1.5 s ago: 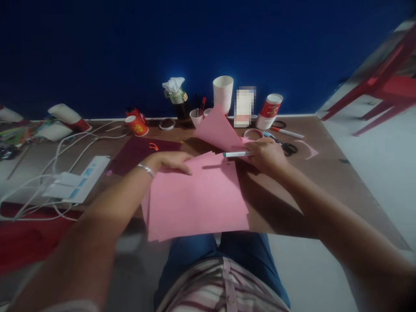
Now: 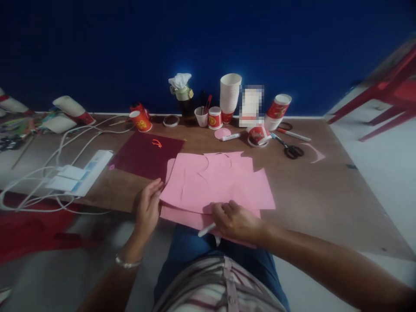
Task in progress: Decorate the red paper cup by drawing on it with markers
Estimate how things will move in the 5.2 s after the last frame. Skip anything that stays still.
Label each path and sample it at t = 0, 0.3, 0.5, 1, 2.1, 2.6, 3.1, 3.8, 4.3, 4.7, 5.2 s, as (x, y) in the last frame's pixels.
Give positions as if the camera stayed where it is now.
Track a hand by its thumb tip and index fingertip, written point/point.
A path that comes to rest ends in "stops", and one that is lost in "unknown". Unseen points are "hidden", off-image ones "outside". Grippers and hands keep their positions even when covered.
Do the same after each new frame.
stack of pink paper sheets: (195, 218) (207, 222) (208, 222) (206, 216) (203, 212) (220, 203) (218, 201) (231, 203) (230, 203) (226, 204) (226, 204)
pink sheet with circular cutouts: (218, 184) (214, 182) (217, 181) (217, 180) (231, 178) (230, 175) (217, 182) (222, 182) (222, 182) (223, 181) (221, 188)
white marker with blue cap: (208, 229) (231, 201) (253, 181) (237, 208) (236, 228) (284, 166) (292, 160) stops
white marker with yellow cap: hidden hidden hidden hidden hidden (204, 131) (204, 131) (197, 102) (206, 112) stops
left hand: (157, 190)/(159, 182) (176, 181)/(162, 167) (182, 181)/(170, 164) (199, 171)/(197, 146) (222, 164)/(224, 156) (174, 179)/(167, 166) (177, 192)/(171, 178) (181, 191)/(183, 178) (184, 189)/(183, 175) (185, 182)/(177, 167) (192, 171)/(188, 153)
right hand: (211, 223)/(213, 213) (241, 195)/(236, 186) (254, 186)/(261, 175) (242, 205)/(239, 191) (244, 216)/(238, 199) (281, 171)/(288, 163) (230, 184)/(228, 172) (205, 105)/(208, 109) (210, 128)/(210, 129) (226, 185)/(225, 168) (222, 189)/(217, 171)

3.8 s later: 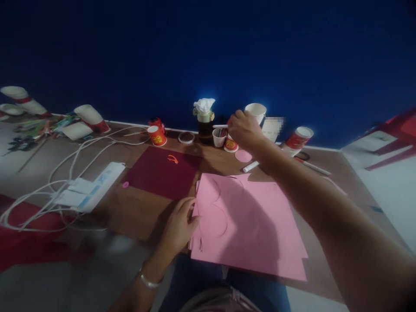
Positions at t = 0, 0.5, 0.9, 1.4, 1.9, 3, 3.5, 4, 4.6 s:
stack of pink paper sheets: (247, 236) (247, 235) (243, 236) (243, 236) (246, 235) (258, 174) (258, 169) (271, 166) (256, 171)
pink sheet with circular cutouts: (240, 212) (240, 212) (241, 210) (240, 218) (243, 215) (252, 200) (268, 228) stops
left hand: (195, 216)/(197, 201) (199, 215)/(198, 198) (200, 206)/(192, 188) (207, 195)/(204, 173) (219, 197)/(219, 185) (211, 179)/(202, 168) unknown
right hand: (228, 129)/(229, 132) (232, 154)/(230, 152) (243, 214)/(242, 195) (239, 219)/(234, 198) (252, 205)/(247, 182) (315, 167)/(305, 167) (311, 158)/(299, 154) (304, 148)/(307, 152) (323, 169)/(314, 148)

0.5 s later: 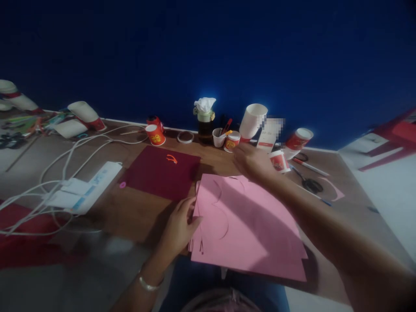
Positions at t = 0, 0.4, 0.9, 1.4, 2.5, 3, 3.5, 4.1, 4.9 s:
stack of pink paper sheets: (247, 236) (243, 237) (243, 237) (246, 235) (261, 174) (260, 169) (272, 166) (258, 171) (257, 175)
pink sheet with circular cutouts: (242, 212) (242, 211) (240, 219) (243, 215) (255, 202) (272, 230) stops
left hand: (199, 216)/(198, 199) (200, 207)/(191, 188) (207, 195)/(203, 173) (219, 197)/(219, 185) (212, 179)/(202, 168) unknown
right hand: (233, 154)/(231, 152) (243, 214)/(242, 195) (239, 219)/(234, 198) (252, 205)/(247, 182) (318, 169)/(308, 168) (313, 159)/(301, 155) (306, 149)/(308, 153) (326, 170)/(316, 149) (314, 210)/(303, 179)

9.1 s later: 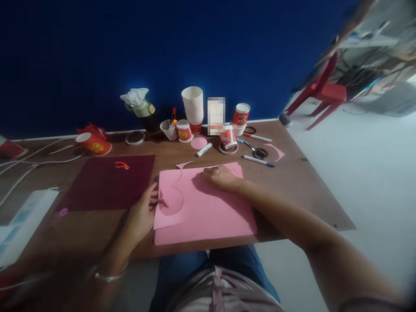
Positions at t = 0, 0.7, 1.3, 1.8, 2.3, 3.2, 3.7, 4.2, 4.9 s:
pink sheet with circular cutouts: (198, 189) (207, 182) (207, 182) (207, 182) (207, 182) (207, 182) (207, 182) (203, 180) (203, 182)
red and white paper cup: (228, 137) (228, 137) (235, 139) (197, 188) (197, 183) (208, 180) stops
white marker with blue cap: (258, 160) (249, 157) (249, 158) (247, 158) (246, 158) (248, 159) (247, 157) (225, 180) (237, 226)
left hand: (162, 201)/(158, 184) (210, 162)/(215, 153) (225, 134)/(224, 138) (196, 175)/(190, 179) (182, 177)/(196, 164) (177, 182)/(192, 169) (181, 187)/(193, 170) (186, 199)/(189, 180) (193, 232)/(199, 209)
right hand: (204, 176)/(206, 179) (255, 158)/(252, 160) (252, 159)/(251, 161) (249, 161)/(249, 162) (248, 161)/(248, 161) (252, 161)/(250, 160) (248, 161)/(246, 154) (231, 187)/(225, 181) (234, 230)/(234, 216)

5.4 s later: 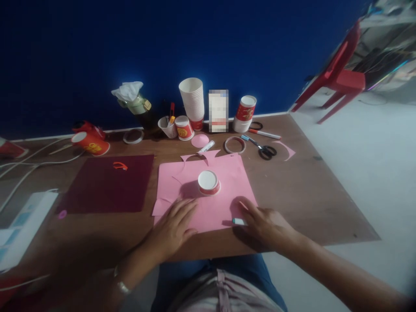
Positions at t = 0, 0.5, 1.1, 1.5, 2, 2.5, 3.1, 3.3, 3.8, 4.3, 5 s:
white marker with blue cap: hidden hidden (216, 143) (208, 151) (203, 149) (227, 153) (223, 151) (224, 150) (224, 150) (222, 149) (219, 149)
white marker with red cap: (265, 133) (265, 133) (265, 133) (265, 133) (265, 133) (265, 133) (265, 133) (265, 133) (265, 133) (258, 132) (272, 125)
left hand: (195, 227)/(200, 204) (193, 228)/(200, 210) (210, 142)/(206, 139) (204, 144)/(199, 150) (205, 149)/(200, 154) (212, 160)/(211, 151) (210, 158)/(213, 155) (209, 157)/(213, 156) (210, 158)/(213, 157) (209, 157)/(210, 159) (209, 155)/(209, 159)

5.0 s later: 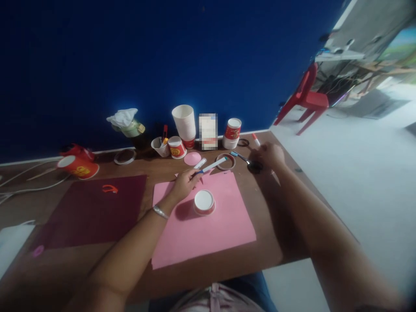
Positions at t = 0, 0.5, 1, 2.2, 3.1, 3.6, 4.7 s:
white marker with blue cap: (211, 166) (211, 168) (211, 167) (220, 167) (219, 175) (219, 178) (250, 232)
white marker with red cap: (257, 141) (250, 138) (248, 139) (253, 141) stops
left hand: (202, 173)/(202, 177) (203, 174)/(201, 178) (204, 174)/(202, 177) (206, 174)/(206, 172) (204, 174)/(209, 175) (191, 191)/(191, 193) (218, 241)/(204, 234)
right hand: (260, 148)/(259, 151) (253, 138)/(251, 140) (254, 144)/(249, 140) (214, 165)/(206, 169) (217, 182)/(210, 176) (215, 187)/(211, 179) (245, 244)/(228, 242)

